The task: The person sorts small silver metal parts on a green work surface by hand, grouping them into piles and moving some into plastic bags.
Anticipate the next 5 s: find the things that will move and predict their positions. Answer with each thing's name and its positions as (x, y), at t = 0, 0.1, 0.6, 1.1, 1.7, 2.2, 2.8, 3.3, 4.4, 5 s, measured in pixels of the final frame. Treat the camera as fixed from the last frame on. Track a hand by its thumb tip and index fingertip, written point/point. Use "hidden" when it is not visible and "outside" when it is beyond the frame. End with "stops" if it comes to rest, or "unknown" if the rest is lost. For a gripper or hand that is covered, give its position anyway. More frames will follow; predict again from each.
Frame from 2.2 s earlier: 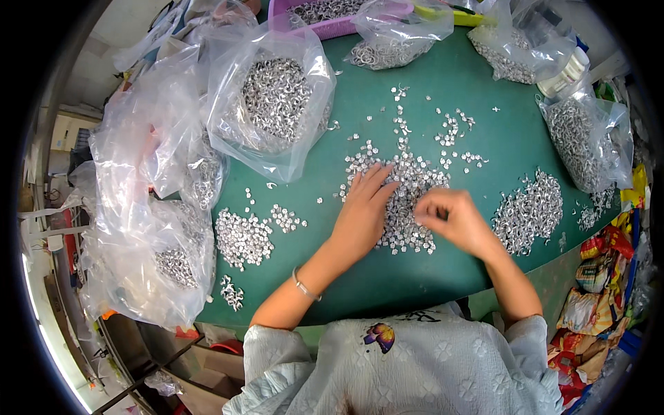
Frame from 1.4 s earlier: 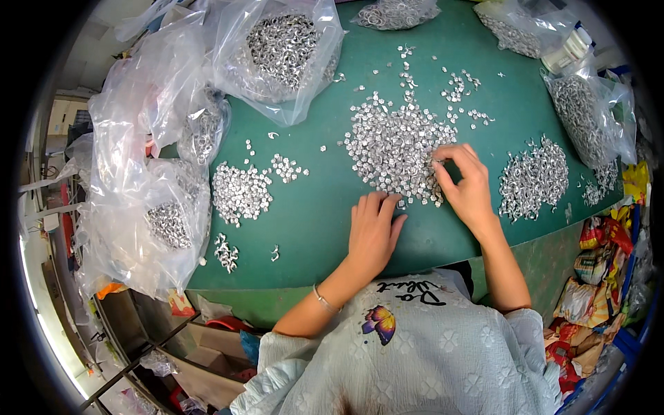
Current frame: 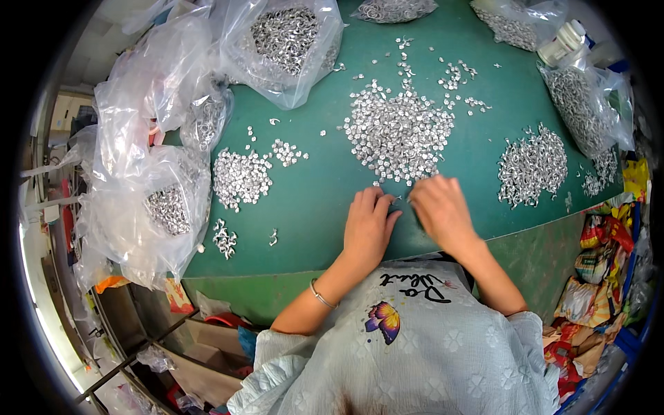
small cluster of curved silver clips: (395, 200) (395, 208) hidden hidden (335, 215) (335, 215) (335, 215) (335, 215) (371, 214) hidden
left hand: (396, 216)/(392, 195) (400, 221)/(396, 201) (370, 219)/(371, 206) (368, 211)/(365, 187) (390, 182)/(391, 165) (388, 177)/(389, 168) (378, 170)/(382, 163) (463, 197)/(468, 189) (375, 219)/(371, 203) (345, 219)/(340, 206)
right hand: (418, 202)/(416, 198) (411, 210)/(409, 204) (420, 176)/(420, 168) (411, 210)/(403, 193) (406, 182)/(412, 174) (466, 172)/(470, 168) (435, 166)/(440, 164) (468, 165)/(472, 159) (388, 192)/(389, 185) (399, 160)/(397, 153)

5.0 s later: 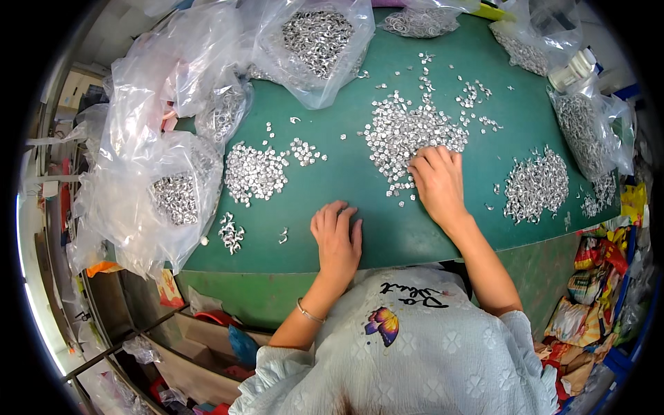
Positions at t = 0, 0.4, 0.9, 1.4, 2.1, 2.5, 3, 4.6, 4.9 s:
left hand: (356, 223)/(353, 210) (373, 197)/(372, 179) (397, 158)/(393, 150) (398, 145)/(406, 129) (376, 150)/(377, 145) (346, 190)/(348, 183) (356, 189)/(355, 174) (336, 203)/(343, 185) (320, 204)/(327, 192)
right hand: (413, 170)/(412, 163) (414, 168)/(412, 161) (421, 173)/(423, 168) (406, 178)/(406, 163) (415, 152)/(411, 143) (422, 143)/(417, 136) (432, 185)/(429, 174) (389, 216)/(386, 203) (385, 224)/(384, 214)

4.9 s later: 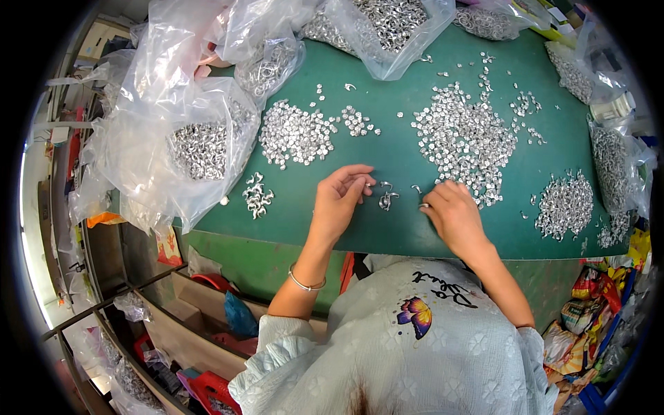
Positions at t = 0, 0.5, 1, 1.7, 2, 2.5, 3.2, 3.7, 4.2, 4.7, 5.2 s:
small cluster of curved silver clips: (387, 198) (388, 198) (379, 196) (330, 203) stops
left hand: (363, 180)/(371, 168) (335, 196)/(338, 182) (291, 205)/(291, 194) (388, 209)/(388, 196) (407, 209)/(409, 191) (380, 217)/(382, 201) (444, 183)/(451, 167) (448, 164)/(455, 156) (455, 161)/(460, 151) (424, 174)/(430, 163) (410, 206)/(411, 198)
right hand: (424, 212)/(426, 202) (402, 200)/(399, 179) (388, 206)/(380, 182) (424, 204)/(423, 189) (425, 215)/(425, 202) (452, 234)/(455, 229) (479, 187)/(482, 180) (497, 182)/(497, 179) (478, 182)/(483, 177) (433, 221)/(437, 215) (476, 159)/(483, 159)

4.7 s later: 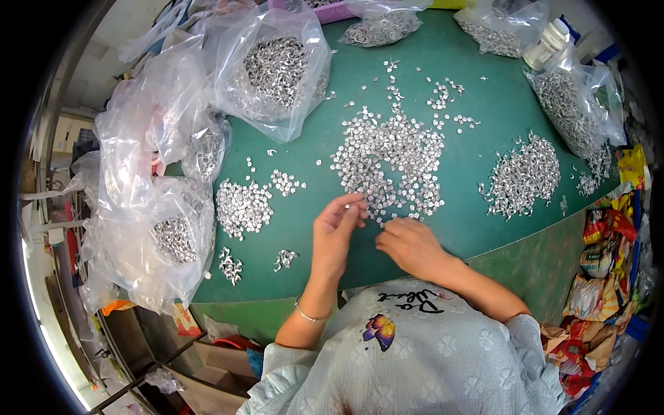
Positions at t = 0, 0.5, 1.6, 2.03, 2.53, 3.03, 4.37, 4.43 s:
left hand: (357, 208)/(361, 195) (359, 238)/(356, 231) (398, 177)/(393, 174) (383, 179)/(381, 171) (367, 165)/(371, 162) (375, 185)/(386, 184) (393, 144)/(394, 139) (392, 145)/(393, 140)
right hand: (382, 246)/(384, 239) (407, 172)/(416, 168) (419, 183)/(421, 178) (423, 178)/(423, 175) (413, 180)/(417, 175) (424, 140)/(424, 135) (432, 142)/(431, 137) (436, 140)/(435, 138)

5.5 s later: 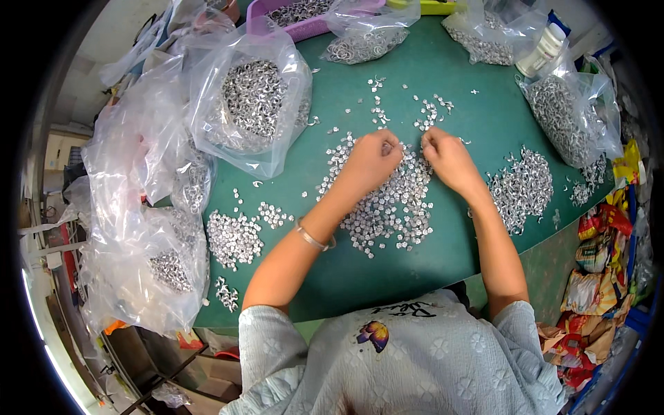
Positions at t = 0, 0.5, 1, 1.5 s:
handful of curved silver clips: hidden (427, 200) (434, 213) (490, 203)
few curved silver clips: hidden (389, 216) (393, 222) (385, 232)
left hand: (403, 151)/(396, 151) (386, 216)/(399, 196) (368, 205)/(398, 198) (373, 221)/(390, 207)
right hand: (423, 150)/(425, 147) (442, 184)/(423, 178) (452, 197)/(431, 187) (500, 190)/(492, 174)

